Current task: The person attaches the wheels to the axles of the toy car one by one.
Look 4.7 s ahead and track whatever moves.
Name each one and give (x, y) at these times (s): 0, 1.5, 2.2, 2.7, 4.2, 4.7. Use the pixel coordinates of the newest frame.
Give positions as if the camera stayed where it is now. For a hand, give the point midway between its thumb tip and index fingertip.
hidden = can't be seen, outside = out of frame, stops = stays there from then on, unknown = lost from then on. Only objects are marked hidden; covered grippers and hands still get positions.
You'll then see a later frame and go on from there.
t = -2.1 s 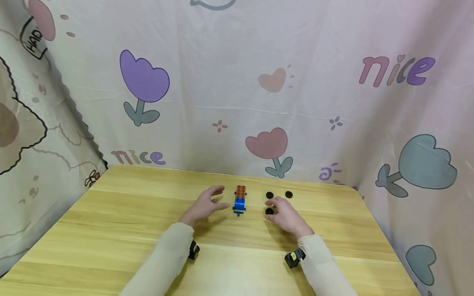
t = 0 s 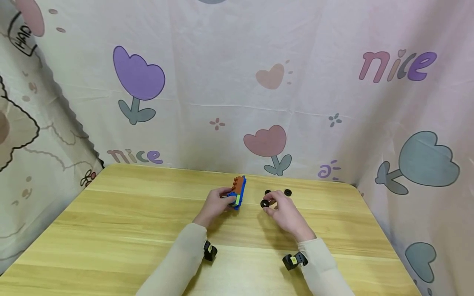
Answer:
black toy wheel: (264, 204) (248, 209) stops
left hand: (229, 195) (234, 203) stops
right hand: (259, 206) (242, 213) (241, 214) (240, 212) (244, 210) (245, 209)

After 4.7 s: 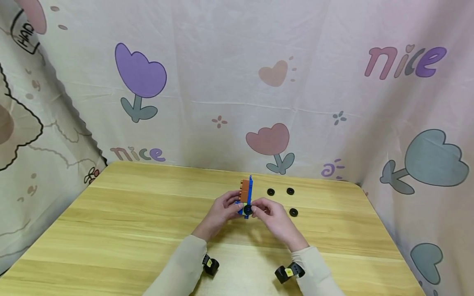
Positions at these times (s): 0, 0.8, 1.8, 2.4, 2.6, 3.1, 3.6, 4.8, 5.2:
blue and orange toy car: (246, 197) (243, 202) (244, 205) (245, 205) (246, 206) (246, 207) (248, 208) (248, 211) (249, 212)
black toy wheel: (247, 210) (246, 214) (247, 217) (248, 218) (249, 218) (250, 220) (250, 222) (252, 224) (253, 226)
black toy wheel: (293, 212) (293, 212) (292, 212) (287, 209) (285, 208) (282, 206) (276, 204) (260, 201) (257, 202)
left hand: (238, 199) (235, 204) (237, 205) (238, 205) (239, 206) (239, 203) (241, 205) (243, 208) (244, 208)
right hand: (247, 208) (291, 211) (288, 214) (283, 211) (280, 211) (276, 209) (270, 207) (254, 205) (251, 205)

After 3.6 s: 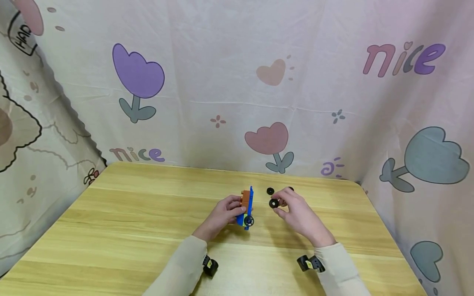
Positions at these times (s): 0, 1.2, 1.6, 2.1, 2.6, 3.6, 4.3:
black toy wheel: (274, 203) (258, 201) (255, 201) (255, 202) (255, 203) (253, 206) (252, 206)
right hand: (269, 206) (253, 204) (250, 205) stops

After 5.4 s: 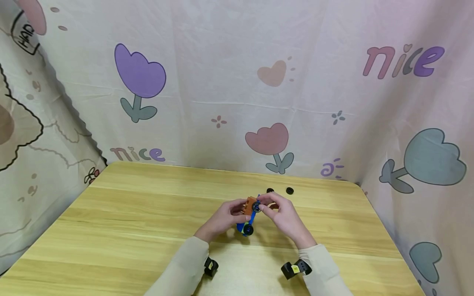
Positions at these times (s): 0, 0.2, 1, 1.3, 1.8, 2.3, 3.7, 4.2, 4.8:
blue and orange toy car: (249, 214) (249, 214) (248, 211) (247, 211) (247, 210) (247, 208) (246, 199) (244, 201) (249, 200)
black toy wheel: (248, 230) (249, 230) (243, 225) (238, 224) (237, 221) (237, 219) (232, 197) (231, 197) hidden
black toy wheel: (257, 206) (257, 207) (259, 208) (259, 215) (260, 218) (258, 220) (249, 212) (247, 215) hidden
left hand: (247, 210) (246, 212) (244, 209) (244, 210) (244, 208) (243, 206) (237, 190) stops

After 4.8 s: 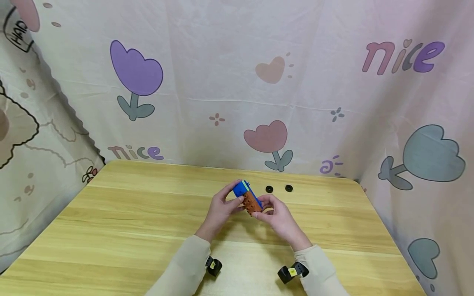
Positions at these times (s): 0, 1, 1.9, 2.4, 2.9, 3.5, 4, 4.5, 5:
blue and orange toy car: (248, 198) (245, 200) (243, 207) (242, 208) stops
left hand: (237, 190) (237, 191) (239, 196) (238, 198) stops
right hand: (250, 208) (246, 214) (244, 220) (269, 202) (285, 188) (284, 190) (284, 195) (282, 197) (280, 196)

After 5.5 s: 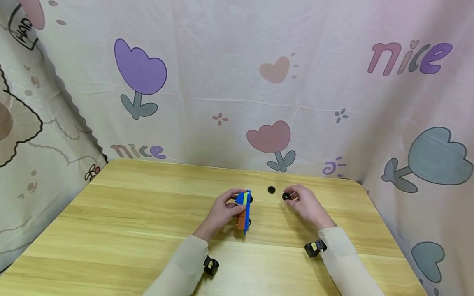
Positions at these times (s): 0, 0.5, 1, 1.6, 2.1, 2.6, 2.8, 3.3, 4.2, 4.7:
black toy wheel: (287, 197) (286, 198) (283, 199) (280, 201) (276, 201) (270, 202) (268, 202) (263, 203) (255, 203) (253, 202)
right hand: (282, 198) (282, 200) (279, 202) (276, 203) (271, 203) (266, 204) (263, 205) (258, 206) (249, 206) (247, 205)

